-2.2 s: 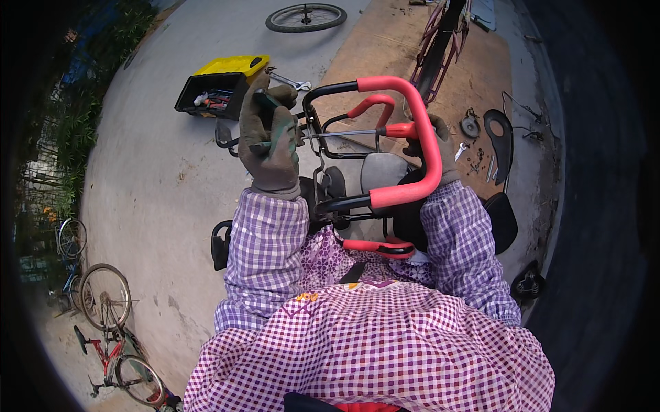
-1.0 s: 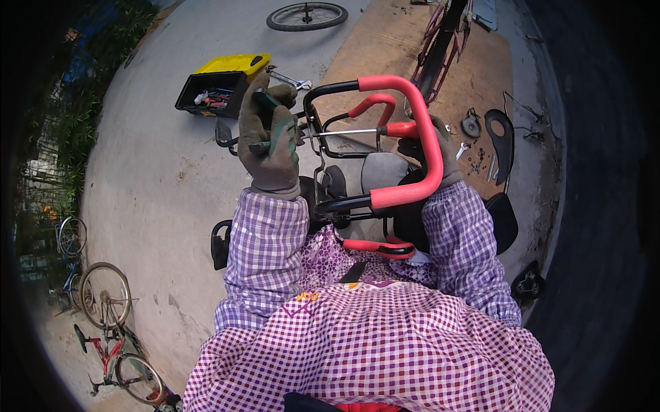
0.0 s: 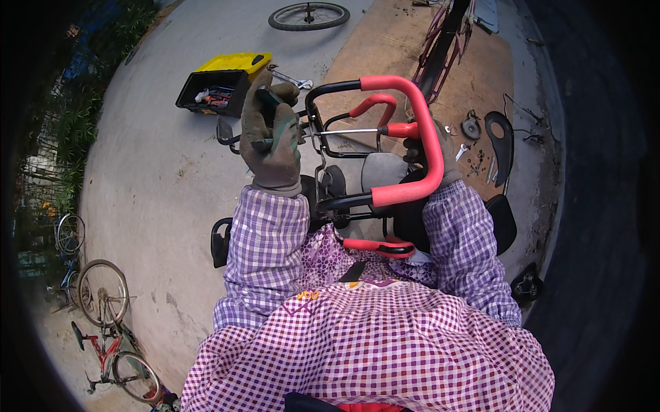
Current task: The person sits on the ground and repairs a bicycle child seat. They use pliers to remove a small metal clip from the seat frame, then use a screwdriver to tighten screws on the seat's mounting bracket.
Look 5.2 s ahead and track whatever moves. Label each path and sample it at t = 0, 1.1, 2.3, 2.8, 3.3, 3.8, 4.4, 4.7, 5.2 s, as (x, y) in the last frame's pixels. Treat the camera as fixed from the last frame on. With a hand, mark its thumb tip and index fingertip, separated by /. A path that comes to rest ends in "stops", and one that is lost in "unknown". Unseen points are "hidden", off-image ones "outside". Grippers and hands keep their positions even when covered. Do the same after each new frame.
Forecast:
right hand: (424, 118)/(415, 120) (420, 122)/(416, 122) (435, 117)/(423, 112) (430, 117)/(423, 109) (426, 110)/(421, 102) (430, 105)/(418, 102) (419, 109)/(410, 109) (428, 106)/(416, 103) (429, 108)/(416, 105)

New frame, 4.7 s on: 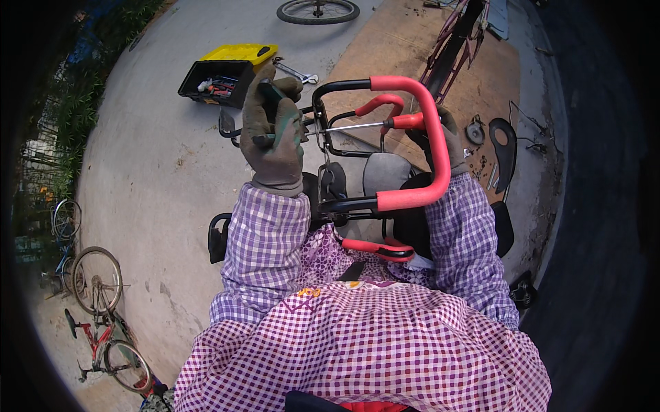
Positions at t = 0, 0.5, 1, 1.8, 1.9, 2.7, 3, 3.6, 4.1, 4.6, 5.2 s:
right hand: (437, 109)/(425, 105) (437, 111)/(425, 107) (439, 108)/(426, 105) (426, 118)/(420, 113) (427, 118)/(423, 112) (424, 117)/(420, 117) (430, 118)/(423, 109) (427, 117)/(419, 113) (424, 117)/(419, 117) (427, 114)/(418, 116) (433, 114)/(424, 117)

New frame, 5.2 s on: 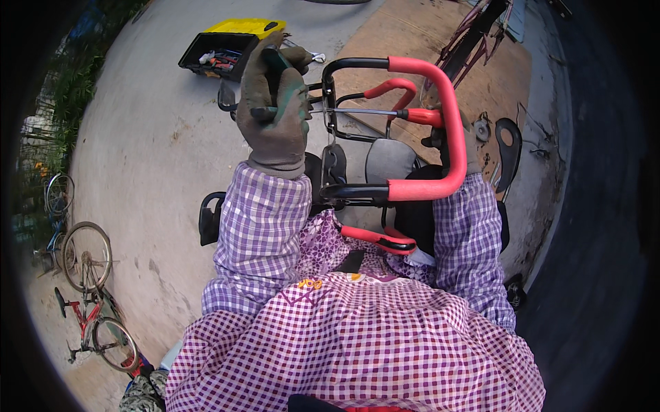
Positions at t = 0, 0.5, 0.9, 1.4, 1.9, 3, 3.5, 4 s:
right hand: (446, 106)/(436, 108) (440, 114)/(436, 108) (437, 118)/(430, 115) (443, 112)/(435, 106) (438, 113)/(434, 106) (445, 115)/(439, 107) (441, 115)/(436, 105) (438, 113)/(436, 105)

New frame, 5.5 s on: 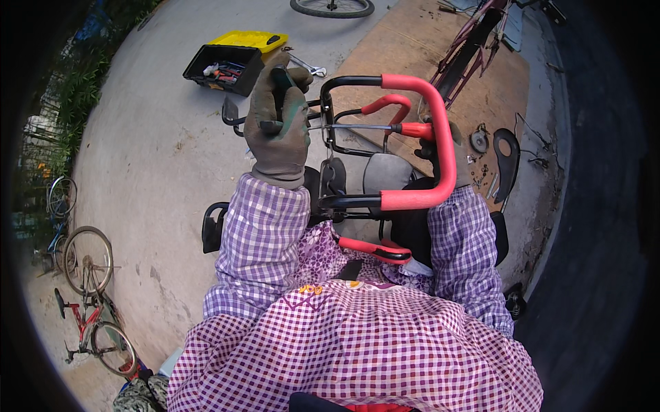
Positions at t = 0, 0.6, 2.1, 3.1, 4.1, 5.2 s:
green-handled pliers: (285, 104) (282, 104) (282, 106) (294, 106) (271, 111) (271, 111)
left hand: (297, 90)/(282, 60) (293, 90)/(280, 60) (295, 93)/(281, 61) (300, 94)/(277, 63) (279, 94)/(264, 67) (279, 97)/(263, 63)
right hand: (438, 122)/(430, 122) (446, 119)/(436, 115) (437, 127)/(431, 122) (432, 115)/(416, 105) (431, 124)/(429, 115) (431, 120)/(425, 113)

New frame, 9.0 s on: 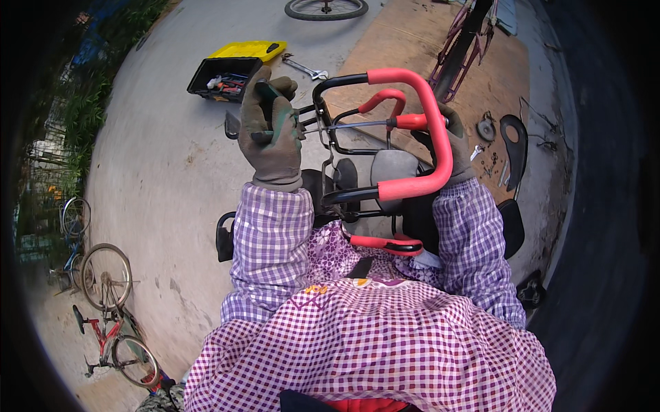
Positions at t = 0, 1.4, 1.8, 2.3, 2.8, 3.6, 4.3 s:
green-handled pliers: (275, 115) (274, 114) (271, 114) (267, 114) (267, 114) (261, 117) (264, 133)
red-handled screwdriver: (396, 122) (397, 122) (397, 124) (400, 125) (403, 126) (410, 124) (456, 187)
left hand: (285, 100)/(265, 74) (281, 99)/(264, 71) (277, 99)/(259, 71) (273, 100)/(253, 74) (274, 101)/(255, 75) (267, 102)/(247, 78) (236, 106)/(224, 86)
right hand: (440, 108)/(432, 104) (440, 111)/(433, 104) (434, 111)/(426, 114) (438, 112)/(428, 115) (435, 123)/(429, 120) (437, 124)/(434, 121) (465, 192)/(462, 196)

